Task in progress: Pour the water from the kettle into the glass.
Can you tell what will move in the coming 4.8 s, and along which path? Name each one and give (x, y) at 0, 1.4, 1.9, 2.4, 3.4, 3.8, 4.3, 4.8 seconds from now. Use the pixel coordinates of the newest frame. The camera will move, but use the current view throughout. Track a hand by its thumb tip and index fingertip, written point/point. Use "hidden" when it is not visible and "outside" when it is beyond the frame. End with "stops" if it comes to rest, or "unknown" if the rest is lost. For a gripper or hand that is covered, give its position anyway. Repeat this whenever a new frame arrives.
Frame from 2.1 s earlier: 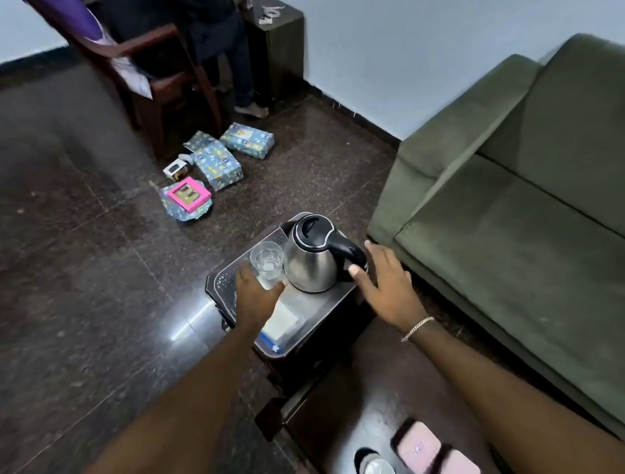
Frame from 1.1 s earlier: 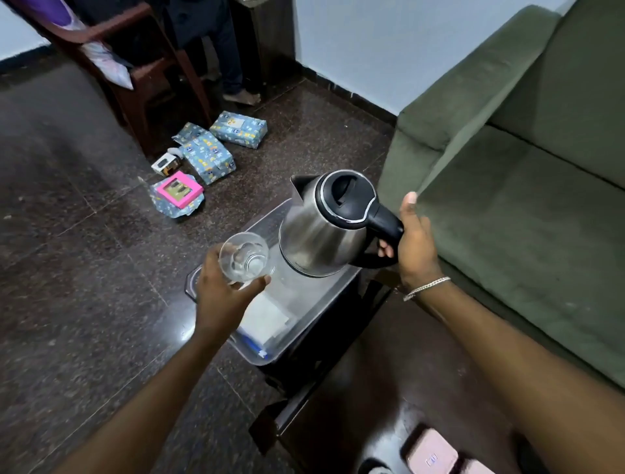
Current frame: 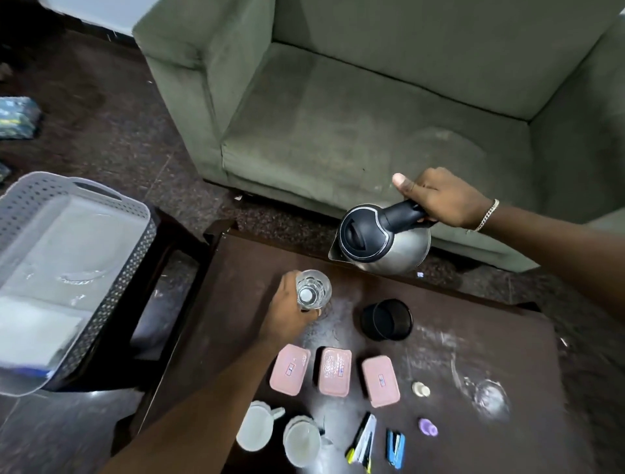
steel electric kettle: (383, 239) (387, 274) (391, 271) (393, 269) (392, 262) (384, 261) (247, 221) (38, 177)
left hand: (321, 313)/(305, 279) (321, 316)/(308, 281) (320, 317)/(307, 281) (321, 317)/(308, 282) (321, 323)/(296, 270) (301, 310)/(278, 242) (160, 277)/(121, 214) (25, 311)/outside
right hand: (392, 177)/(432, 209) (343, 224)/(387, 235) (348, 221)/(392, 233) (348, 221)/(392, 230) (386, 206)/(416, 234) (398, 190)/(432, 222) (280, 115)/(306, 178) (71, 89)/(80, 137)

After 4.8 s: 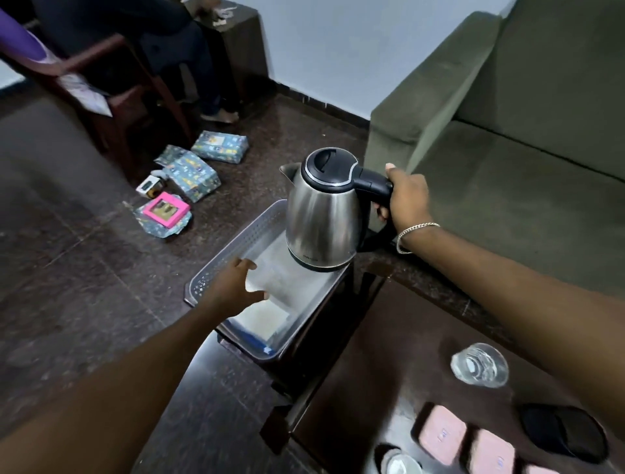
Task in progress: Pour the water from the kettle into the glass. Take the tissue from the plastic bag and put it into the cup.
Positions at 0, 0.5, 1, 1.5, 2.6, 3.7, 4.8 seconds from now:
steel electric kettle: (325, 212) (302, 240) stops
clear zip bag with blue seal: (262, 324) (262, 324) (261, 315) (256, 316) (437, 308) outside outside
white folded tissue: (264, 319) (264, 319) (261, 309) (258, 311) (489, 308) hidden hidden
left hand: (269, 297)/(254, 270) (253, 323)/(247, 279) (246, 312)/(235, 279) (235, 290)/(224, 294) (378, 282)/(376, 287) outside outside
right hand: (385, 165)/(378, 196) (343, 196)/(346, 232) (346, 198)/(352, 230) (316, 240)/(327, 222) (468, 317)/(442, 298) outside outside

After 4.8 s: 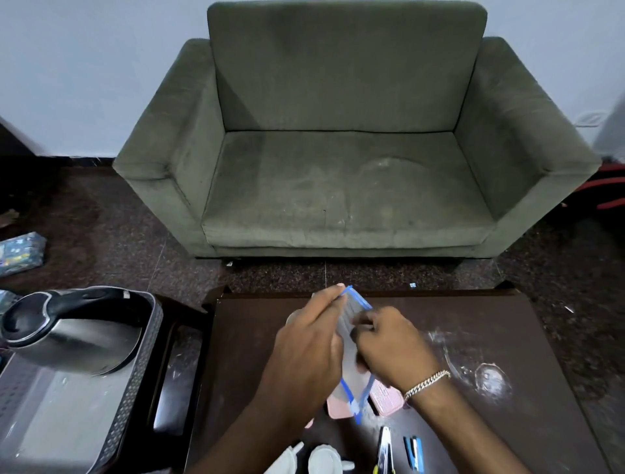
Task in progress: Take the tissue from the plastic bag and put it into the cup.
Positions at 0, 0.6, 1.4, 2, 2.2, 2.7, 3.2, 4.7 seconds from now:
clear zip bag with blue seal: (354, 352) (369, 365) (337, 351) (335, 341) (331, 349) (326, 355) (323, 360) (351, 318)
white folded tissue: hidden (334, 306) (353, 319) (416, 237) (408, 290) (399, 326) (376, 327) hidden
left hand: (327, 328)/(345, 296) (348, 363)/(369, 322) (316, 313)/(326, 278) (306, 325)/(314, 295) (302, 333)/(311, 300) (298, 339)/(307, 310) (298, 342)/(306, 314) (313, 344)/(292, 285)
right hand: (362, 328)/(351, 329) (319, 338)/(307, 333) (350, 310)/(353, 291) (444, 237)/(441, 226) (424, 292)/(425, 287) (411, 328)/(424, 328) (389, 341)/(389, 335) (392, 314)/(406, 310)

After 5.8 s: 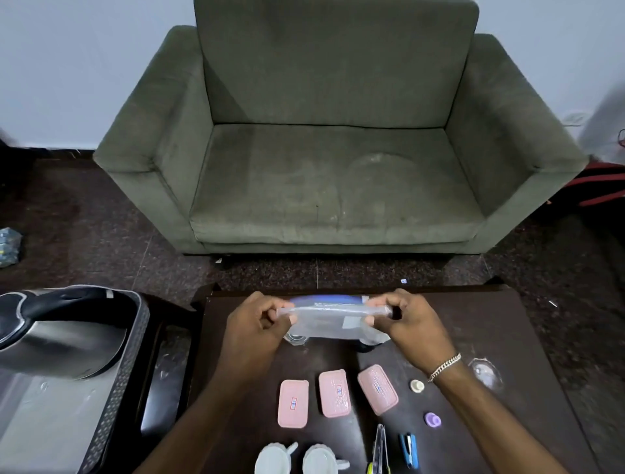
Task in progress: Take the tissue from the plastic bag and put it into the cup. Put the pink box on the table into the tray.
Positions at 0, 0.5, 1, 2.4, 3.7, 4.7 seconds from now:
clear zip bag with blue seal: (334, 319) (200, 357) (24, 436) (35, 416) stops
pink lidded box: (293, 403) (293, 403) (293, 403) (293, 403) (271, 401) (28, 443)
pink lidded box: (334, 393) (334, 393) (334, 393) (334, 393) (310, 391) (45, 443)
left hand: (291, 318)/(294, 308) (138, 348)/(138, 348) outside (109, 409)/(104, 379) (267, 421)/(270, 366) outside/(34, 407)
right hand: (367, 318)/(365, 306) (235, 331)/(237, 320) (69, 428)/(67, 417) (133, 405)/(138, 390) (306, 421)/(310, 370) (41, 461)/(57, 411)

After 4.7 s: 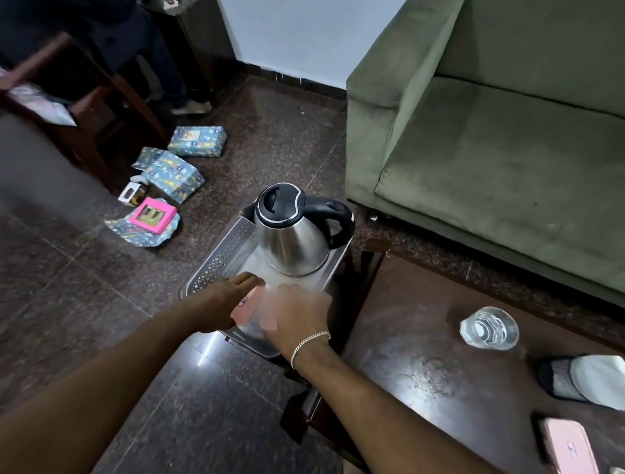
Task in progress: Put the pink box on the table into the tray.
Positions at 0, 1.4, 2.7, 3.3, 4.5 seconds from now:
pink lidded box: (270, 315) (284, 319) stops
pink lidded box: (569, 448) (569, 448) (554, 448) (447, 366) (229, 292)
bunch of grey and yellow cutters: outside outside outside (505, 391) hidden
left hand: (231, 325)/(262, 282) (422, 385)/(450, 332) (547, 469)/(577, 423) (435, 395)/(475, 338) (219, 307)/(250, 272)
right hand: (266, 327)/(282, 295) (465, 394)/(484, 369) outside (499, 388)/(520, 415) (277, 312)/(284, 292)

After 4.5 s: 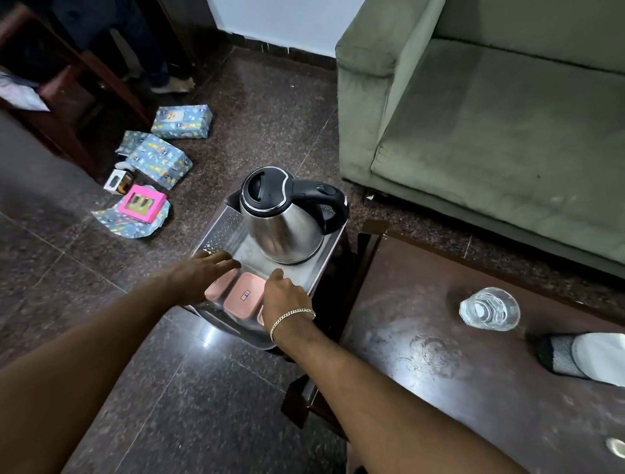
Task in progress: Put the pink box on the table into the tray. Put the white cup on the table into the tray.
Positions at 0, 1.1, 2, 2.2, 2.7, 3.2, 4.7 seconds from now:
white cup with handle: (431, 428) (431, 428) (422, 407) (393, 368) (233, 257) (241, 241) (243, 250)
white cup with handle: (471, 461) (471, 461) (462, 436) (439, 393) (314, 267) (291, 269) (292, 275)
left hand: (210, 299)/(242, 262) (406, 412)/(414, 365) (420, 428)/(421, 383) (404, 393)/(387, 347) (250, 279)/(226, 254) (255, 258)/(232, 242) (257, 268)/(229, 237)
right hand: (271, 303)/(277, 282) (466, 408)/(469, 398) outside/(469, 433) (449, 439)/(443, 382) (309, 292)/(319, 250) (301, 286)/(292, 255) (298, 293)/(301, 255)

